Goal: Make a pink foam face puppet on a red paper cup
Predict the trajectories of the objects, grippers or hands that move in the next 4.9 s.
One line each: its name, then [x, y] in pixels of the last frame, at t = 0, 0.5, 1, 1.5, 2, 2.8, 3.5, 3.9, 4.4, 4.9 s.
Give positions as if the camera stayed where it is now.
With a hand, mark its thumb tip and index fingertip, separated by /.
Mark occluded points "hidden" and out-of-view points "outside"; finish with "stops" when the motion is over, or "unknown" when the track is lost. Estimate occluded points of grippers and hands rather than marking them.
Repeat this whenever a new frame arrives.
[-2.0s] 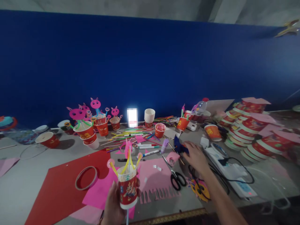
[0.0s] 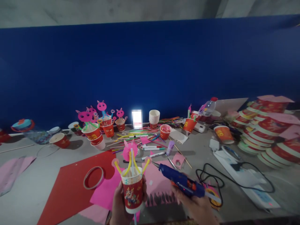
red paper cup puppet with pink face and yellow straw arms: [132, 184] [131, 184] [131, 185] [131, 185] [131, 185] [131, 185] [132, 185] [141, 188] [143, 195] [144, 195]
blue hot glue gun: [182, 181] [178, 181] [175, 178] [176, 179] [176, 179] [175, 179] [179, 183] [170, 191] [158, 192] [158, 189]
left hand: [128, 179]/[138, 176] [126, 181]/[136, 174] [125, 181]/[136, 171] [126, 181]/[136, 172] [128, 181]/[137, 171] [128, 181]/[136, 172] [126, 181]/[137, 172] [135, 189]/[141, 179] [137, 190]/[140, 178] [136, 192]/[140, 177]
right hand: [174, 188]/[173, 182] [170, 187]/[171, 180] [169, 185]/[169, 179] [170, 185]/[170, 181] [171, 185]/[169, 182] [170, 185]/[170, 176] [171, 189]/[171, 189] [164, 196]/[166, 184] [154, 197]/[158, 196] [156, 196]/[158, 192]

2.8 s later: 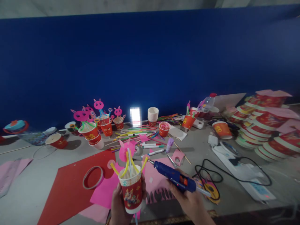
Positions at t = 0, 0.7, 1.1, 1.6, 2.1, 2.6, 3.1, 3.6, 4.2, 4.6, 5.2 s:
red paper cup puppet with pink face and yellow straw arms: [131, 184] [131, 184] [141, 187] [143, 193] [144, 193] [144, 193] [144, 193] [144, 193] [143, 193] [143, 188] [138, 179]
blue hot glue gun: [175, 177] [179, 181] [170, 190] [159, 191] [159, 189] [160, 188] [160, 188] [160, 190] [159, 190] [184, 200] [196, 143]
left hand: [127, 181]/[136, 171] [126, 181]/[136, 171] [134, 188]/[140, 178] [137, 189]/[139, 176] [136, 191]/[139, 176] [135, 191]/[140, 175] [135, 191]/[140, 174] [135, 192]/[139, 175] [135, 192]/[139, 176] [135, 190]/[140, 178] unknown
right hand: [170, 183]/[170, 173] [171, 186]/[171, 186] [164, 194]/[165, 182] [154, 196]/[158, 194] [156, 195]/[158, 190] [159, 195]/[160, 182] [158, 195]/[160, 181] [158, 196]/[159, 186] [157, 194]/[161, 196] [169, 201]/[168, 190] [203, 149]/[199, 142]

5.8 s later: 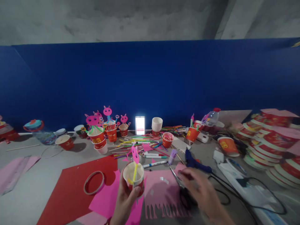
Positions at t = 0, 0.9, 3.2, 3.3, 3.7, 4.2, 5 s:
red paper cup puppet with pink face and yellow straw arms: [134, 176] [142, 162] [146, 162] [145, 165] [144, 167] [141, 167] [144, 163]
right hand: [185, 176]/[182, 174] [146, 169]/[144, 160] [149, 170]/[148, 158] [148, 173]/[149, 158] [147, 176]/[148, 160] [146, 178]/[146, 160] [147, 172]/[146, 160]

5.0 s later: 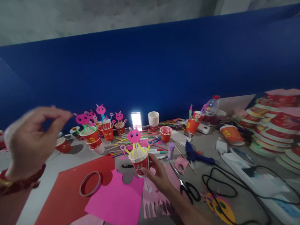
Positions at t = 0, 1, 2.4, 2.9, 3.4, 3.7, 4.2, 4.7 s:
left hand: [64, 116]/[66, 113] [80, 153]/[81, 156] unknown
right hand: [142, 168]/[142, 155] [143, 165]/[143, 156] [145, 165]/[144, 155] [144, 164]/[143, 155] [143, 166]/[143, 156] [142, 168]/[142, 157] [142, 167]/[143, 154] [136, 180]/[138, 158]

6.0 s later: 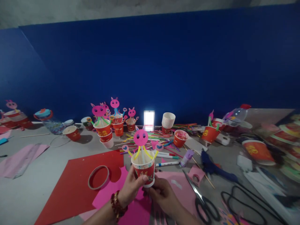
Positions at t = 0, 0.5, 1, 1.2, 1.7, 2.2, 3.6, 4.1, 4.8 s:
red paper cup puppet with pink face and yellow straw arms: [143, 165] [141, 163] [145, 166] [145, 165] [145, 165] [145, 165] [145, 165] [141, 159] [144, 162]
left hand: [147, 176]/[148, 165] [143, 172]/[144, 156] [148, 176]/[151, 166] [148, 176]/[150, 165] [148, 175]/[151, 165] [148, 175]/[150, 164] [147, 172]/[148, 162] [144, 169]/[146, 158] [148, 173]/[147, 156]
right hand: [145, 186]/[143, 193] [143, 188]/[144, 196] [146, 186]/[145, 194] [146, 184]/[147, 194] [146, 183]/[150, 193] [146, 183]/[152, 193] [145, 183]/[151, 192] [144, 184]/[152, 194] [146, 187]/[147, 184]

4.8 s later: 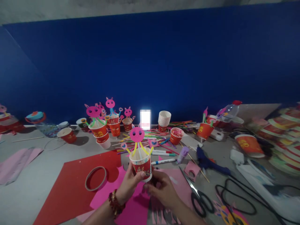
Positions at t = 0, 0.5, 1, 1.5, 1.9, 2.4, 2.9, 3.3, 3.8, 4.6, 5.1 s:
red paper cup puppet with pink face and yellow straw arms: [141, 161] [140, 159] [148, 151] [142, 154] [144, 157] [149, 159] [160, 153] [161, 152] [158, 153] [157, 154] [165, 155]
small red cup puppet with pink cat face: [127, 121] [127, 121] [127, 121] [127, 121] [127, 121] [127, 121] [127, 121] [127, 121] [128, 121] [134, 121] [145, 146]
left hand: [145, 171]/[143, 154] [142, 169]/[143, 154] [150, 170]/[149, 158] [143, 169]/[142, 153] [145, 171]/[143, 153] [151, 179]/[153, 158] [140, 156]/[140, 146] [131, 132]/[128, 125] [130, 124]/[128, 122] [132, 123]/[131, 121] [137, 144]/[139, 147]
right hand: [143, 185]/[144, 182] [146, 180]/[145, 180] [153, 171]/[151, 169] [149, 174]/[148, 169] [155, 169]/[154, 158] [155, 171]/[156, 157] [161, 164]/[163, 153] [162, 161]/[164, 152] [159, 164]/[161, 152] [159, 163]/[160, 153] [171, 164]/[169, 152]

